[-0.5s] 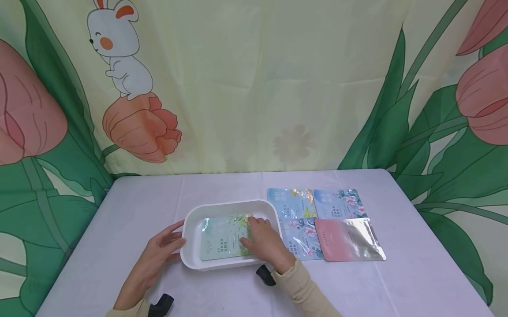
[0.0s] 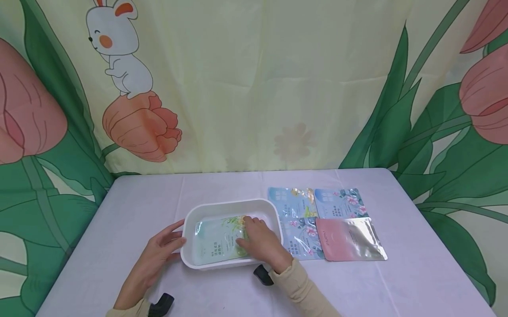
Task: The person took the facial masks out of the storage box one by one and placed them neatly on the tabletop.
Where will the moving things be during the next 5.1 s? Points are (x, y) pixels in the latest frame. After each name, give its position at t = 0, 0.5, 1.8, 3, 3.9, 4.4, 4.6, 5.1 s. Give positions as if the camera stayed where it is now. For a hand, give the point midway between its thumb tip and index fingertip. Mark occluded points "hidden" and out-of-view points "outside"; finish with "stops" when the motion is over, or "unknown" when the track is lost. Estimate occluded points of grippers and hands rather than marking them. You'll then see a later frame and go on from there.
light green facial mask packet: (221, 240) (221, 240) (222, 238) (229, 233) (250, 231) (268, 229) (275, 229) (289, 227)
right hand: (243, 232) (244, 227) (244, 231) (254, 223) (276, 220) (294, 218) (301, 218) (317, 217)

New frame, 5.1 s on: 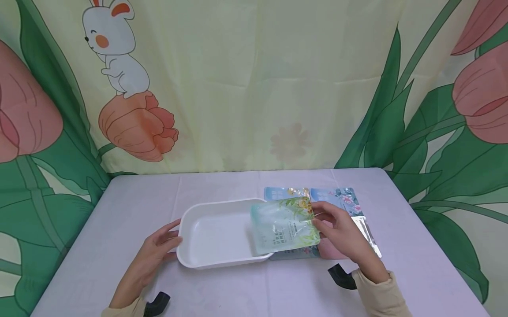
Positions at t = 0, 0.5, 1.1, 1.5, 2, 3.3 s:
light green facial mask packet: (284, 225) (300, 226) (316, 231) (322, 239) (323, 252) (304, 281)
right hand: (312, 216) (330, 215) (346, 220) (352, 228) (350, 239) (331, 272)

